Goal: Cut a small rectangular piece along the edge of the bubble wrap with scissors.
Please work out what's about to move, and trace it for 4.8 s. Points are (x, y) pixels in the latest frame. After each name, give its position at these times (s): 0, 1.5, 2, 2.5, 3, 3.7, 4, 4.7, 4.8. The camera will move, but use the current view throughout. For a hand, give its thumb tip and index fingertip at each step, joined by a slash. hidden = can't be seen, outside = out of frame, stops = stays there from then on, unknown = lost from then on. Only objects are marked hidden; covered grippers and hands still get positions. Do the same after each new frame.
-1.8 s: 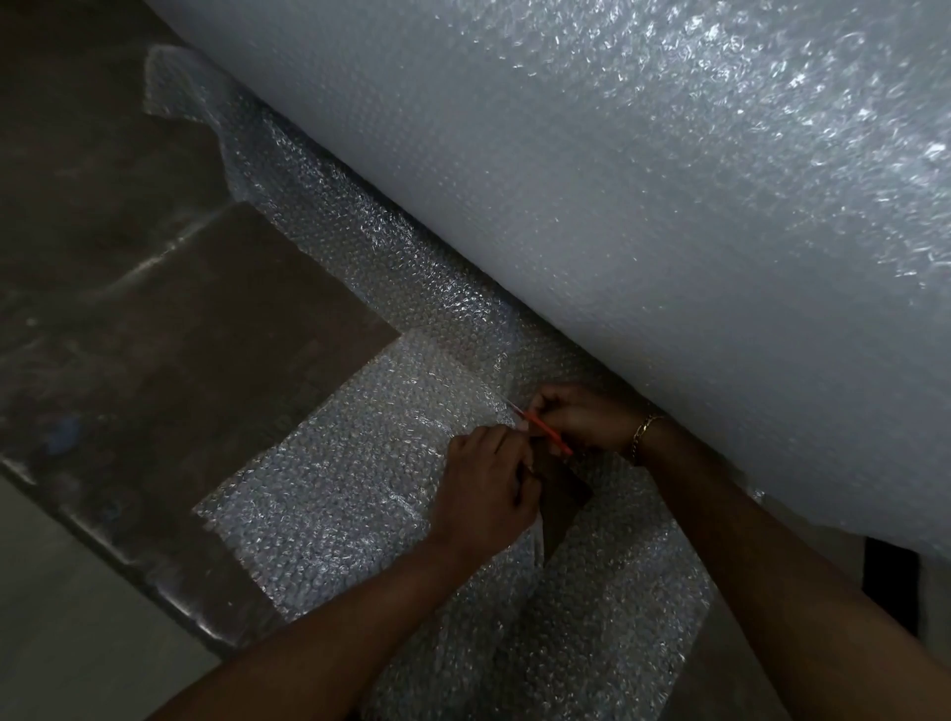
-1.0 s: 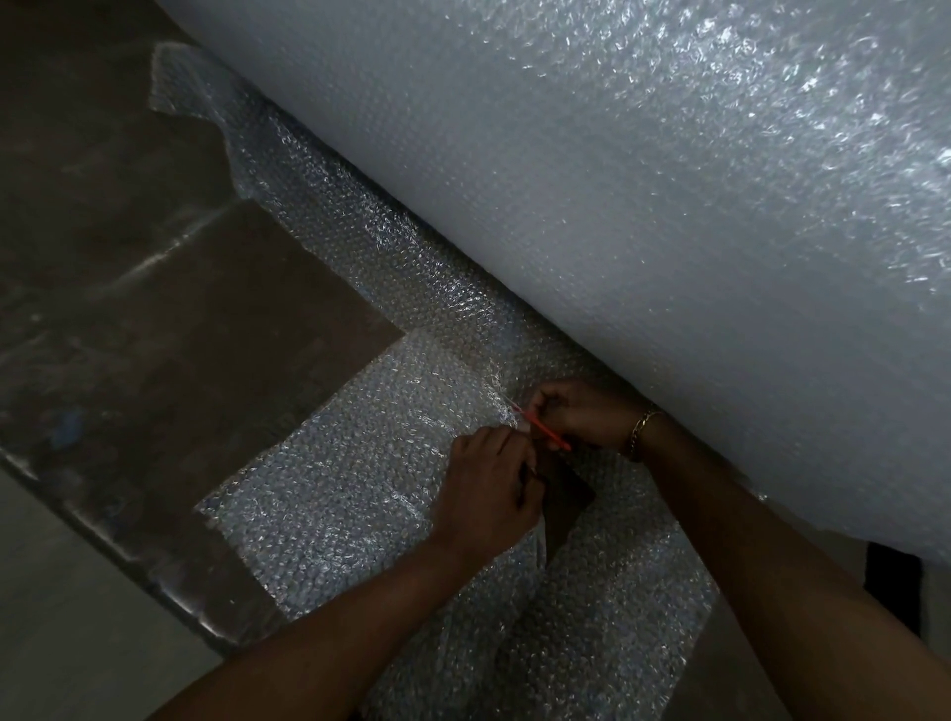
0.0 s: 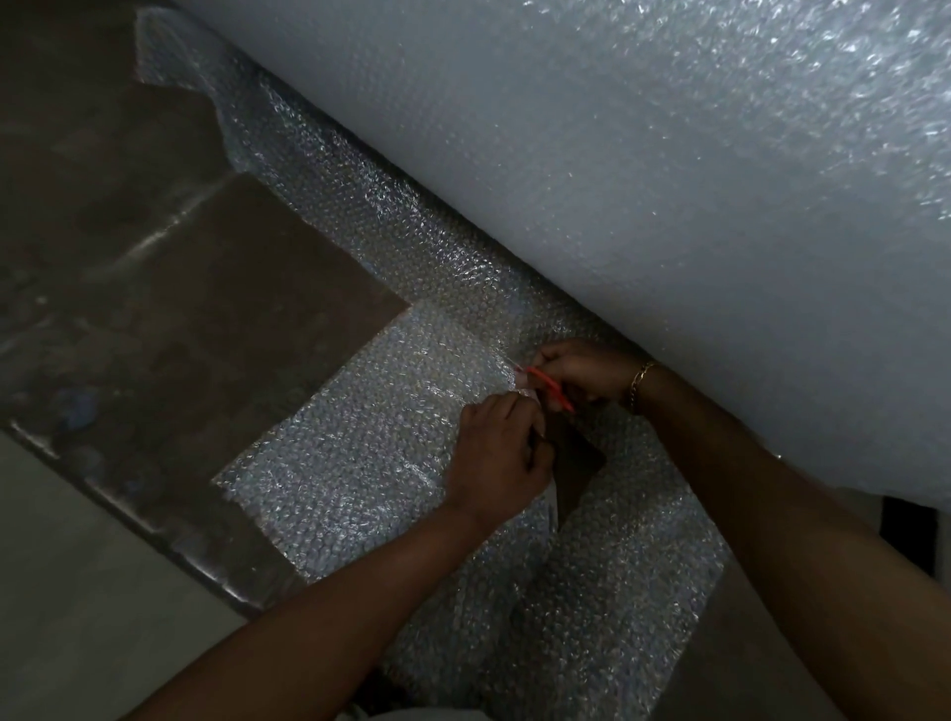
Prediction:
red-handled scissors: (542, 381) (531, 371) (532, 369) (529, 371) (525, 365) (517, 363) (521, 363) (586, 426) (584, 427)
right hand: (516, 380)/(532, 384) (500, 368)/(522, 373) (496, 366)/(524, 371) (506, 377)/(524, 369) (496, 367)/(514, 365) (489, 367)/(510, 364) (495, 369)/(512, 364) (567, 420)/(564, 428) (564, 421)/(560, 428)

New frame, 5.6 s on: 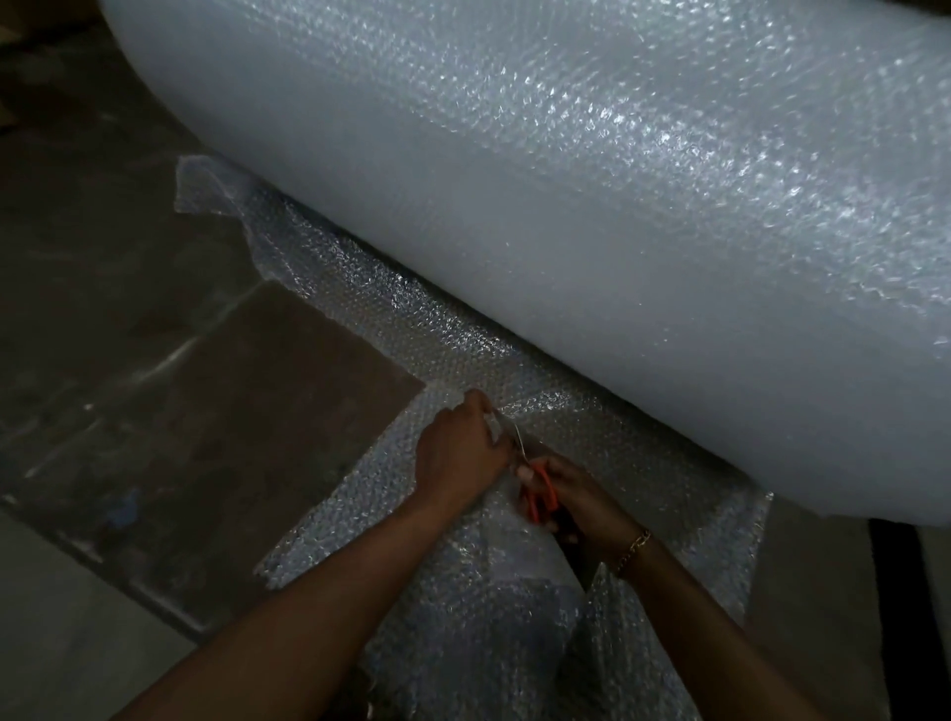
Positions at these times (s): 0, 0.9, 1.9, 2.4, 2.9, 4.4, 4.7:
red-handled scissors: (533, 476) (523, 421) (516, 416) (511, 409) (511, 409) (497, 399) (497, 403)
left hand: (509, 431)/(490, 409) (498, 449)/(488, 435) (500, 447)/(486, 437) (501, 447)/(485, 437) (500, 449)/(486, 439) (501, 453)/(479, 427) (501, 455)/(480, 424)
right hand: (520, 474)/(516, 484) (496, 417)/(512, 425) (492, 417)/(507, 416) (479, 411)/(503, 416) (484, 412)/(501, 414) (469, 406)/(493, 404) (474, 409)/(497, 409)

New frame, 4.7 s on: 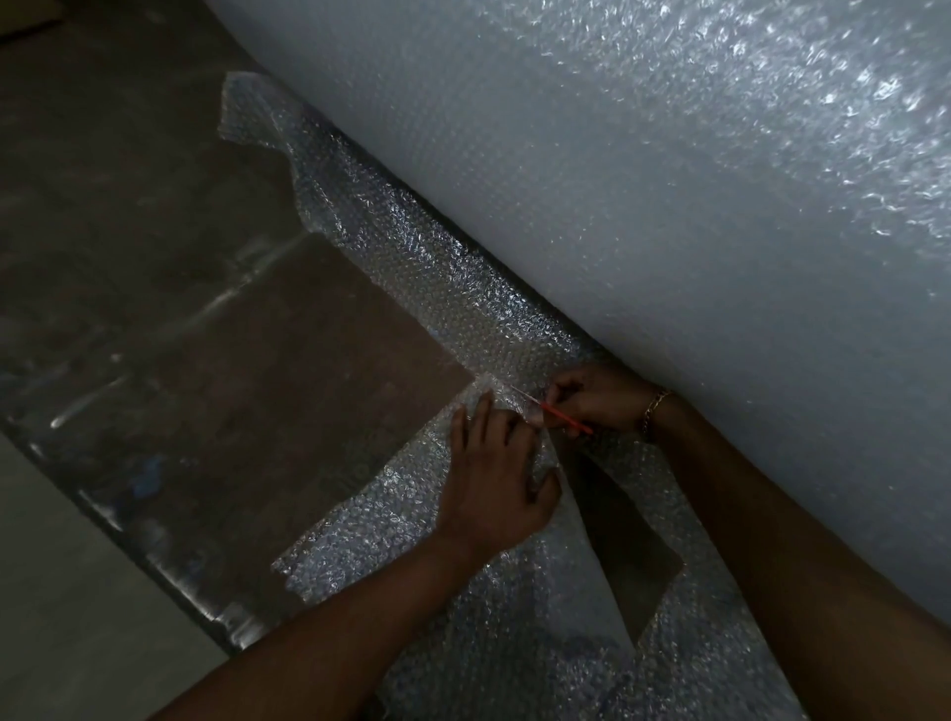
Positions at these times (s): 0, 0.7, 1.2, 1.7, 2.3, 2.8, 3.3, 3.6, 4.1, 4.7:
red-handled scissors: (554, 412) (548, 407) (546, 406) (540, 403) (540, 400) (536, 398) (530, 393) (527, 393) (527, 390) (557, 425)
right hand: (528, 417)/(553, 418) (519, 408)/(542, 412) (518, 409)/(540, 409) (512, 409)/(537, 409) (515, 406)/(538, 406) (510, 401)/(529, 402) (503, 402)/(523, 400) (495, 400)/(519, 402) (504, 402)/(520, 399) (528, 433)/(566, 423)

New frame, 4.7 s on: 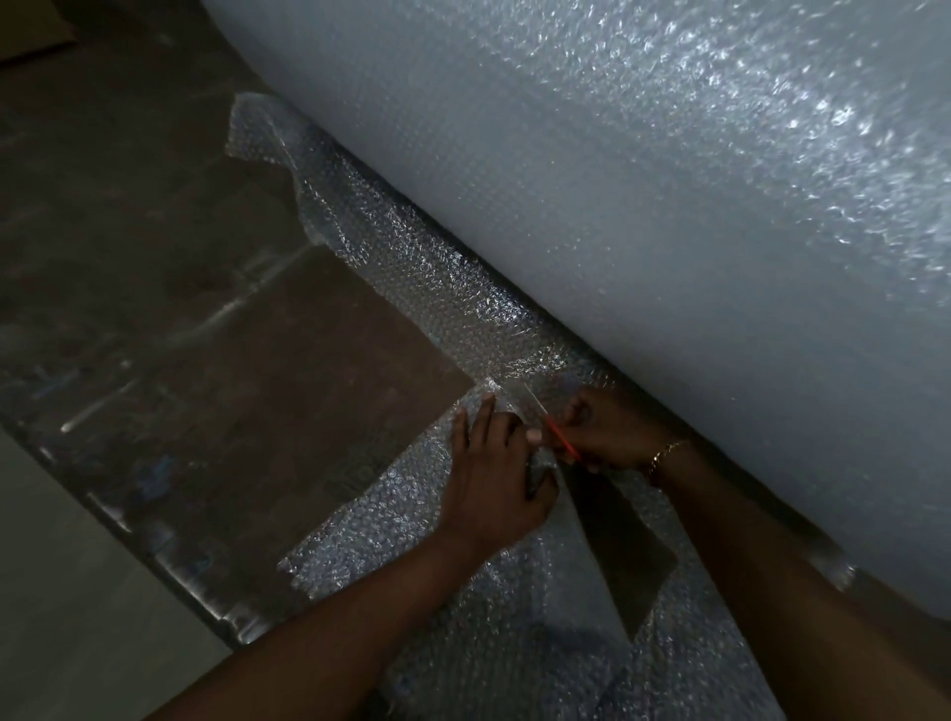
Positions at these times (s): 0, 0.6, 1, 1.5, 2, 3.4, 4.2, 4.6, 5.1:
red-handled scissors: (554, 427) (572, 436) (534, 458) (559, 398) (541, 392) (499, 371) (543, 398) (481, 431) (434, 406)
rectangular bubble wrap piece: (490, 581) (488, 583) (473, 569) (475, 550) (474, 553) (467, 560) (473, 573) (477, 556) (477, 556)
left hand: (546, 473)/(529, 438) (548, 437)/(542, 442) (531, 418)/(525, 440) (501, 407)/(499, 413) (499, 413)/(495, 420) (501, 427)/(499, 424) (498, 432)/(501, 426) (441, 376)/(453, 367) (442, 370)/(459, 364)
right hand: (526, 434)/(562, 425) (546, 442)/(573, 434) (524, 482)/(551, 450) (557, 412)/(563, 403) (538, 403)/(538, 387) (486, 357)/(505, 368) (542, 402)/(541, 407) (476, 442)/(476, 434) (431, 411)/(434, 402)

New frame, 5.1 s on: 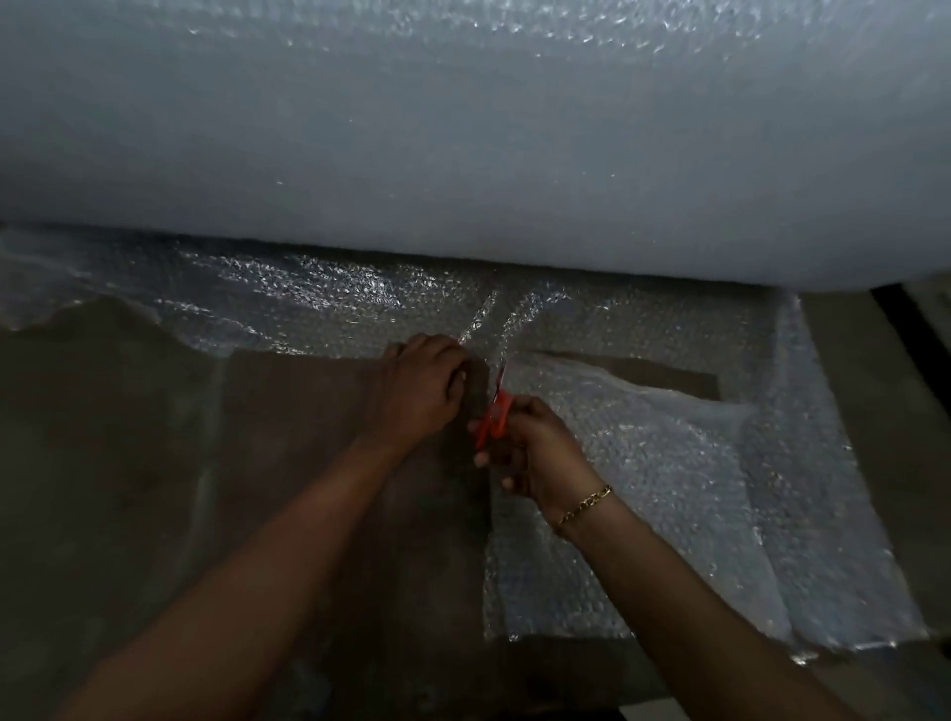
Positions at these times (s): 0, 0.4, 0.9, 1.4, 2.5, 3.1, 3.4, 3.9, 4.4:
red-handled scissors: (495, 410) (482, 410) (473, 394) (483, 395) (488, 389) (491, 382) stops
left hand: (456, 378)/(462, 362) (456, 353)/(461, 345) (466, 352)/(466, 345) (473, 353)/(472, 348) (475, 353)/(472, 350) (470, 354)/(469, 349) (470, 358)/(469, 350) (470, 355)/(470, 349) (466, 339)/(464, 335)
right hand: (497, 417)/(491, 408) (479, 410)/(475, 405) (469, 382)/(461, 394) (477, 392)/(470, 396) (479, 377)/(477, 390) (487, 365)/(482, 384) (486, 360)/(480, 381) (487, 356)/(476, 378) (490, 359)/(470, 384)

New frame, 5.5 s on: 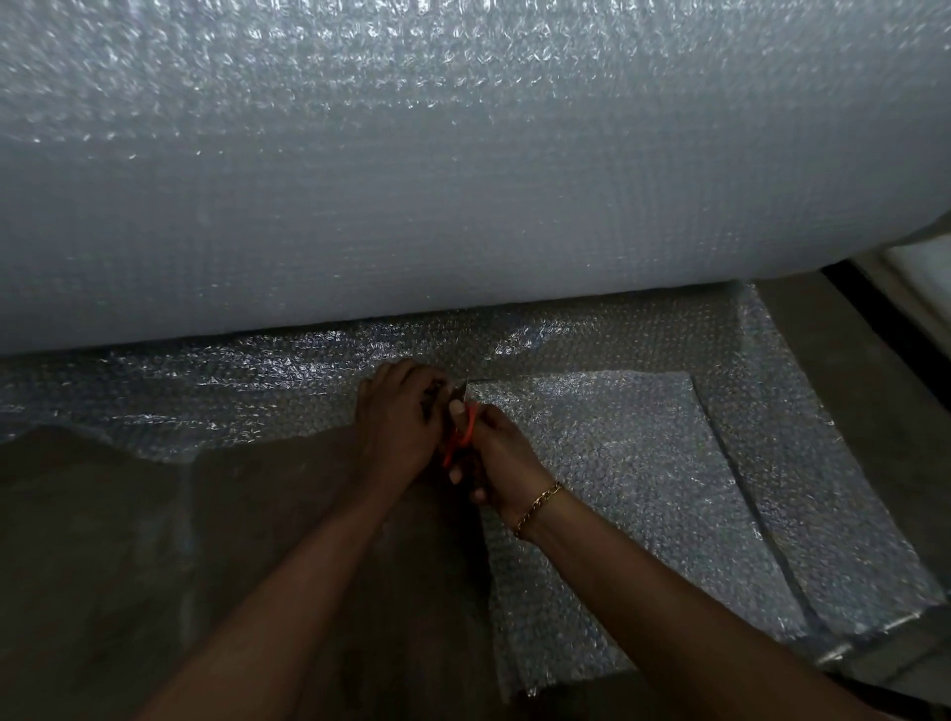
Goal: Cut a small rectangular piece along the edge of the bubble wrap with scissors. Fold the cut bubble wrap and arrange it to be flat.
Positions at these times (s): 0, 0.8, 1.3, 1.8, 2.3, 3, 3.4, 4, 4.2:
red-handled scissors: (462, 425) (477, 464) (444, 552) (445, 627) (440, 664) stops
rectangular bubble wrap piece: (624, 508) (624, 508) (624, 508) (624, 508) (624, 508) (618, 488) (603, 454) (587, 416) (588, 413)
left hand: (440, 392)/(436, 386) (453, 413)/(448, 412) (445, 484)/(459, 490) (436, 560)/(398, 535) (556, 683)/(554, 666) (542, 530)/(551, 533) (516, 431)/(525, 435) (502, 358)/(512, 360) (503, 346)/(509, 347)
right hand: (453, 403)/(452, 423) (464, 432)/(466, 456) (456, 549)/(459, 507) (644, 588)/(647, 572) (746, 634)/(748, 616) (756, 532)/(751, 524) (733, 426)/(732, 431) (590, 539)/(588, 505) (595, 556)/(590, 510)

